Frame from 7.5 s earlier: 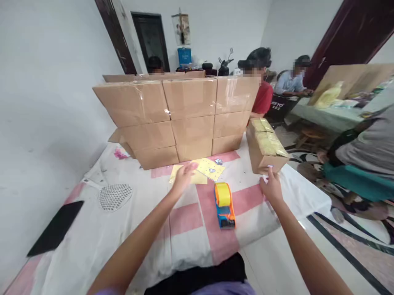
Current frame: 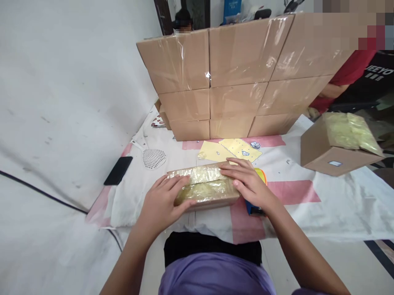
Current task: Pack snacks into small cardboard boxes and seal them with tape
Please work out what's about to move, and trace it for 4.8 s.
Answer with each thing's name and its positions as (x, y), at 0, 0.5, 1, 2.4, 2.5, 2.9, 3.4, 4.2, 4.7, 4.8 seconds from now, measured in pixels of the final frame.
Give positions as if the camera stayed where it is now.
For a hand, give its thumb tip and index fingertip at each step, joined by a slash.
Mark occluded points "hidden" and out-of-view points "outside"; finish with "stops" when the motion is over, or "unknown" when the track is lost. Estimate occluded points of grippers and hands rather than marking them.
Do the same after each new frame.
cardboard box with yellow-taped flaps: (202, 185) (201, 188) (201, 188) (201, 188) (199, 188) (201, 196) (198, 184) stops
orange and blue tape dispenser: (257, 195) (253, 194) (258, 215) (258, 183) stops
left hand: (194, 198)/(192, 178) (202, 203)/(195, 179) (262, 251)/(264, 261) (192, 217)/(183, 197) (200, 219)/(192, 199) (182, 212)/(162, 192) (209, 204)/(216, 197) (210, 199)/(214, 191) (202, 206)/(208, 211) (190, 207)/(193, 215)
right hand: (231, 180)/(221, 174) (251, 190)/(246, 183) (283, 220)/(270, 233) (272, 177)/(268, 175) (232, 204)/(230, 196) (220, 187)/(223, 192) (265, 132)/(263, 132) (248, 141)/(246, 142) (247, 153)/(245, 154) (247, 150)/(246, 152)

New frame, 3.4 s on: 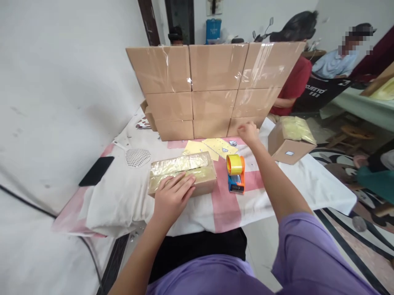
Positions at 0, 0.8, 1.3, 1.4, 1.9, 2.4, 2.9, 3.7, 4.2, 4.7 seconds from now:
small blue-bordered white sticker: hidden hidden hidden hidden hidden hidden hidden hidden (239, 122) (215, 169)
small blue-bordered white sticker: (225, 151) (225, 151) (225, 151) (225, 151) (225, 152) (233, 143) (229, 144) (226, 148) stops
left hand: (190, 187)/(196, 180) (192, 183)/(195, 176) (184, 190)/(189, 191) (173, 192)/(176, 197) (151, 197)/(150, 195) (154, 179)/(156, 177) (173, 154)/(179, 151) (206, 133)/(204, 138) (179, 166)/(178, 155) (179, 172)/(179, 163)
right hand: (238, 130)/(237, 130) (226, 139)/(225, 141) (226, 149)/(224, 151) (225, 147)/(225, 149) (226, 151)/(225, 153) (233, 141)/(233, 143) (230, 142)/(228, 144) (229, 141)/(230, 143) (236, 139)/(235, 141) (212, 180)/(211, 178)

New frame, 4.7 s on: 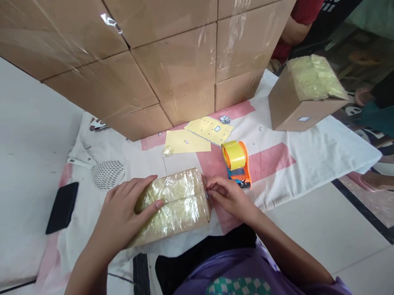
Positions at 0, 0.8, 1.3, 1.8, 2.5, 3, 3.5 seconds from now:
cardboard box with yellow-taped flaps: (167, 208) (155, 215) (269, 187) (356, 143) (316, 110) (283, 83) (283, 83)
smaller cardboard box with taped flaps: hidden hidden hidden hidden hidden (82, 106) (42, 95)
small blue-bordered white sticker: (208, 194) hidden hidden hidden hidden (306, 106) (306, 106)
right hand: (208, 192)/(207, 190) (205, 213)/(197, 187) (287, 251)/(288, 229) unknown

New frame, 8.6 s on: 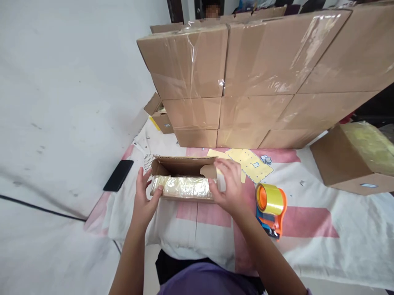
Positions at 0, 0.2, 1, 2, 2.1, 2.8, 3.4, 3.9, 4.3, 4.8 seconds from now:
orange and blue tape dispenser: (270, 210) (270, 210) (270, 210) (256, 216) (255, 213) (265, 237) (258, 203) (254, 200) stops
left hand: (161, 185)/(141, 167) (160, 186)/(150, 167) (190, 186)/(186, 171) (263, 233)/(257, 246) (266, 234)/(260, 247) (255, 257)/(246, 259) (208, 217)/(209, 215) (188, 183)/(188, 165) (190, 177)/(185, 162) (190, 177)/(178, 168)
right hand: (209, 177)/(209, 161) (196, 189)/(194, 179) (240, 189)/(239, 178) (280, 209)/(263, 219) (285, 205)/(271, 219) (308, 214)/(287, 227) (273, 189)/(268, 203) (296, 176)/(288, 175) (292, 173)/(288, 174) (257, 165)/(253, 164)

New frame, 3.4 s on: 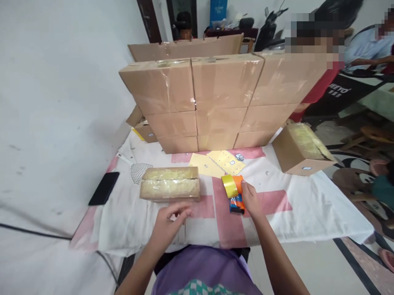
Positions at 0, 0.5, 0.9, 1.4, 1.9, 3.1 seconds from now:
small blue-bordered white sticker: (232, 163) (232, 163) (232, 163) (231, 160) (225, 161) (200, 185)
left hand: (190, 208)/(192, 207) (173, 183)/(172, 169) (175, 179)/(170, 167) (175, 179)/(164, 173) (170, 180)/(163, 174) (170, 181)/(165, 173)
right hand: (240, 179)/(239, 191) (253, 167)/(249, 167) (253, 165)/(252, 166) (233, 162)/(229, 162) (224, 162)/(225, 161) (200, 187)/(200, 181)

